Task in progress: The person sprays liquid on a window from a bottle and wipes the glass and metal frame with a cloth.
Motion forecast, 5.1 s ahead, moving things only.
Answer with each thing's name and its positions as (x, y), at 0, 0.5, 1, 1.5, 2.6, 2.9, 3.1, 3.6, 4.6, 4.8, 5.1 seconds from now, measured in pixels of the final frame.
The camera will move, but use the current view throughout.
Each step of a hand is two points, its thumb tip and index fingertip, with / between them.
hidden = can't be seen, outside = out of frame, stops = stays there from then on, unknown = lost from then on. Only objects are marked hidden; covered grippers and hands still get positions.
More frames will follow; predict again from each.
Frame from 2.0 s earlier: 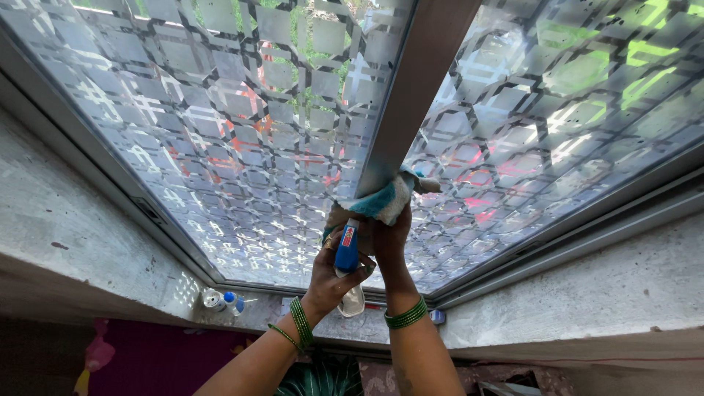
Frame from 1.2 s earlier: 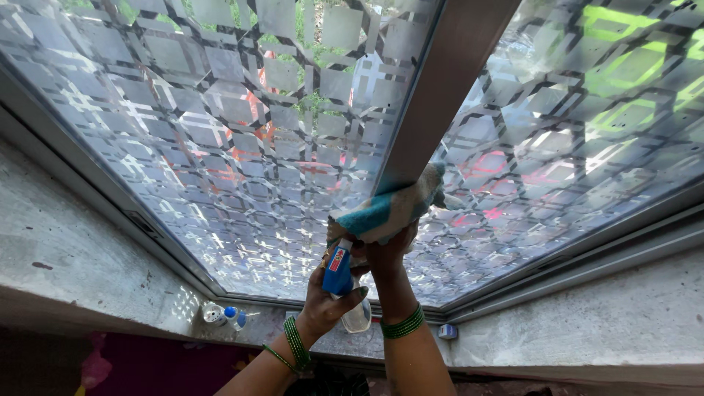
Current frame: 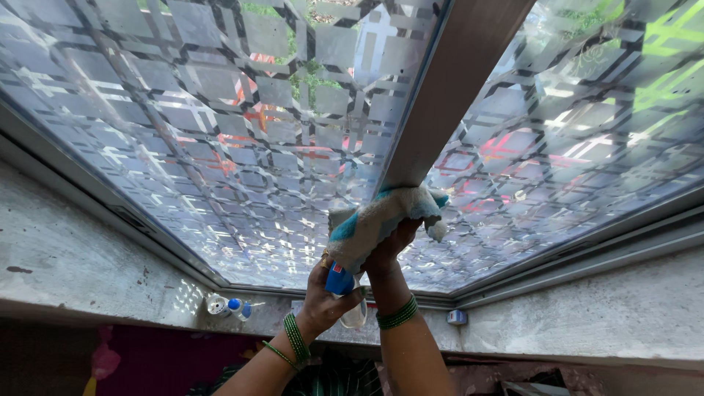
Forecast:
clear spray bottle with blue trigger head: (343, 288) (340, 295) (338, 302) (341, 313) (348, 318) (351, 309) (362, 309) (377, 313) (417, 284) (420, 270) (425, 261)
teal and white zigzag cloth: (382, 223) (370, 244) (365, 251) (370, 259) (366, 272) (372, 262) (377, 265) (414, 263) (528, 167) (481, 168) (460, 167)
left hand: (359, 293)/(357, 257) (355, 299)/(352, 260) (353, 305)/(346, 265) (362, 328)/(350, 282) (367, 323)/(359, 287) (376, 315)/(364, 280) (383, 315)/(371, 280) (407, 323)/(396, 274) (444, 306)/(442, 244) (449, 291)/(441, 237) (452, 283)/(442, 262)
right hand: (385, 219)/(412, 206) (391, 246)/(389, 224) (378, 249)/(380, 232) (356, 261)/(378, 246) (365, 264)/(370, 256) (369, 252)/(384, 238) (372, 257)/(383, 242) (402, 257)/(411, 245) (480, 169)/(504, 148) (439, 176)/(454, 150) (433, 172)/(441, 141)

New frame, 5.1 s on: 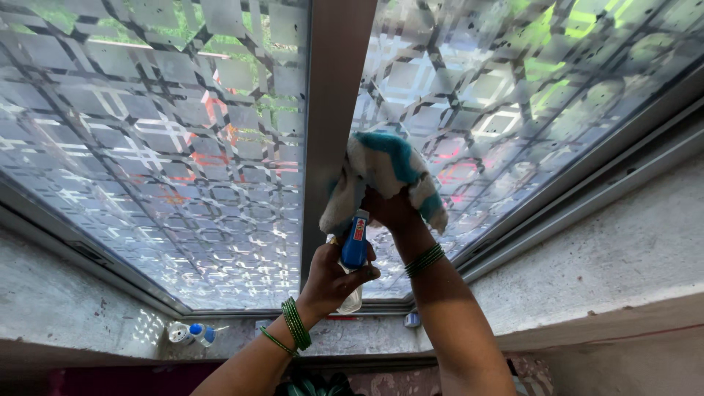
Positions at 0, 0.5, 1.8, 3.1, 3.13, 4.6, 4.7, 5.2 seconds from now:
clear spray bottle with blue trigger head: (353, 256) (361, 222) (383, 227) (361, 229) (362, 229) (452, 230) (452, 233) (452, 237)
teal and white zigzag cloth: (383, 174) (411, 79) (486, 125) (380, 173) (381, 172) (583, 97) (567, 110) (500, 174)
left hand: (377, 272)/(368, 256) (392, 239)/(380, 185) (418, 247)/(404, 195) (389, 247)/(379, 202) (390, 247)/(380, 205) (484, 251)/(473, 191) (484, 253)/(474, 193) (481, 257)/(472, 200)
right hand: (361, 181)/(364, 153) (379, 117)/(389, 81) (433, 118)/(472, 88) (364, 189)/(374, 160) (366, 184)/(376, 156) (524, 105)/(529, 93) (504, 118)/(522, 112) (430, 209)/(439, 198)

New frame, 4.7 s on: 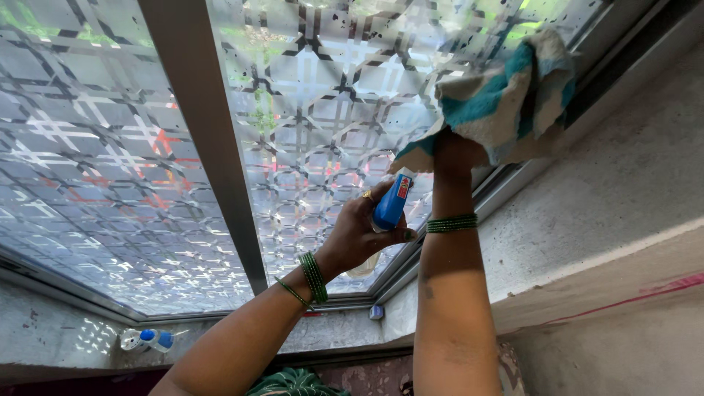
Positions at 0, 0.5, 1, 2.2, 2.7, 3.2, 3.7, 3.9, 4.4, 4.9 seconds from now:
clear spray bottle with blue trigger head: (384, 219) (385, 223) (365, 227) (316, 204) (299, 201) (292, 200) (320, 186) (347, 190) (377, 165) (364, 165)
teal and white zigzag cloth: (503, 105) (447, 167) (436, 152) (332, 139) (412, 64) (461, 138) (416, 178) (436, 177) stops
left hand: (412, 236)/(403, 181) (410, 241)/(403, 188) (391, 245)/(382, 194) (340, 219)/(330, 201) (331, 213)/(316, 177) (306, 212)/(294, 171) (344, 195)/(329, 155) (371, 205)/(346, 162) (395, 183)/(369, 145) (389, 183)/(365, 139)
right hand: (448, 113)/(464, 107) (384, 203)/(392, 191) (386, 181)/(393, 175) (329, 137)/(334, 126) (383, 83)/(394, 74) (445, 136)/(468, 121) (404, 180)/(421, 163) (411, 182)/(427, 166) (406, 182)/(417, 168) (412, 183)/(416, 169)

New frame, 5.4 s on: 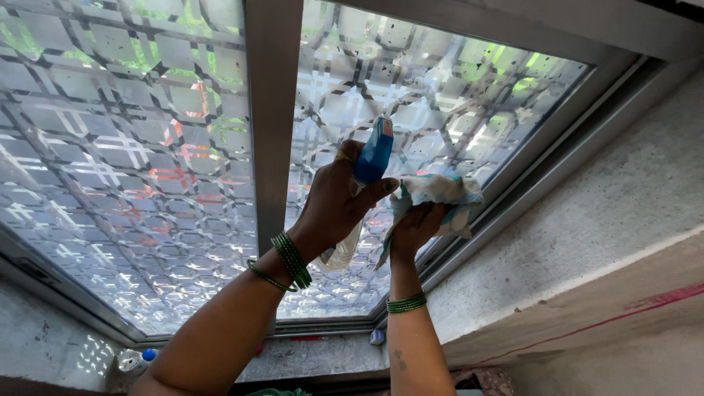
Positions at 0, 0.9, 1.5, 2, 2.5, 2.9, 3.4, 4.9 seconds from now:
clear spray bottle with blue trigger head: (361, 189) (294, 210) (307, 231) (303, 238) (305, 238) (299, 233) (309, 243) (365, 251)
teal and white zigzag cloth: (440, 198) (433, 88) (482, 150) (416, 92) (353, 143) (355, 190) (358, 168) (452, 196)
left hand: (394, 184)/(369, 167) (331, 221)/(312, 170) (339, 240)/(329, 201) (333, 245)/(322, 209) (336, 243)/(323, 209) (330, 233)/(315, 188) (338, 248)/(325, 203) (390, 262)/(382, 214)
right hand: (428, 204)/(428, 193) (401, 103)/(428, 71) (445, 134)/(466, 120) (385, 98)/(401, 82) (358, 151)/(332, 145) (335, 191)/(310, 197) (368, 163)/(348, 142) (423, 191)/(448, 181)

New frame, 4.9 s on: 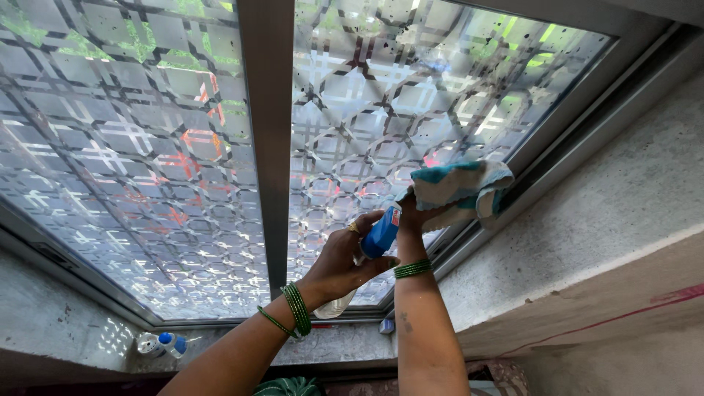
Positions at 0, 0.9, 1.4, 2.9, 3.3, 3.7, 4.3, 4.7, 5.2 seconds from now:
clear spray bottle with blue trigger head: (367, 253) (349, 239) (376, 238) (408, 256) (413, 255) (403, 257) (384, 253) (347, 248) (328, 252)
teal and white zigzag cloth: (462, 189) (378, 155) (510, 96) (536, 152) (590, 82) (542, 128) (587, 90) (583, 80) (530, 73)
left hand: (393, 265)/(386, 214) (374, 250)/(365, 204) (407, 251)/(399, 197) (432, 273)/(426, 223) (436, 273)/(434, 222) (428, 271)/(427, 224) (411, 270)/(407, 218) (377, 262)/(367, 207) (359, 271)/(347, 212)
right hand: (431, 184)/(458, 172) (385, 166)/(366, 132) (500, 108)/(512, 79) (516, 147)/(533, 136) (562, 80)/(583, 70) (517, 131)/(527, 126) (587, 86)/(581, 87) (594, 86)/(594, 83) (508, 40)/(516, 31)

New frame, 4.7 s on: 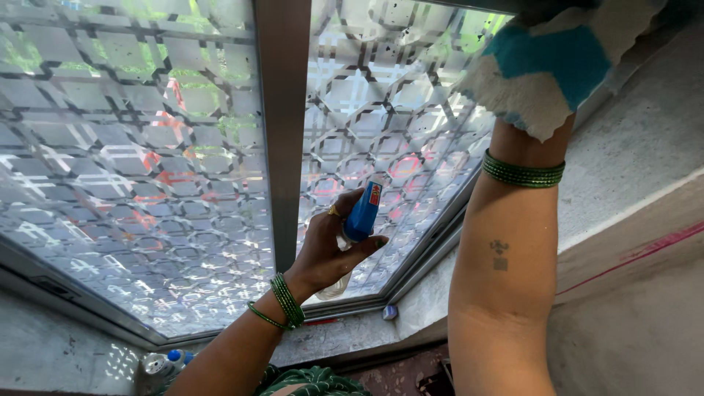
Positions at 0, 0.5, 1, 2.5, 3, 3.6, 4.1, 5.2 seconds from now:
clear spray bottle with blue trigger head: (354, 232) (338, 237) (312, 236) (284, 101) (296, 97) (232, 109) (253, 165) (260, 237)
teal and white zigzag cloth: (556, 61) (509, 56) (408, 61) outside outside outside (350, 8) (274, 159)
left hand: (385, 243)/(370, 192) (369, 252)/(352, 198) (344, 247)/(323, 190) (284, 36)/(283, 9) (306, 25)/outside (216, 41)/(229, 32) (256, 120)/(242, 69) (276, 215)/(259, 191)
right hand: (566, 65)/(565, 63) (487, 26)/(494, 18) (371, 49)/(379, 34) outside outside outside (288, 7)/outside (260, 185)/(259, 169)

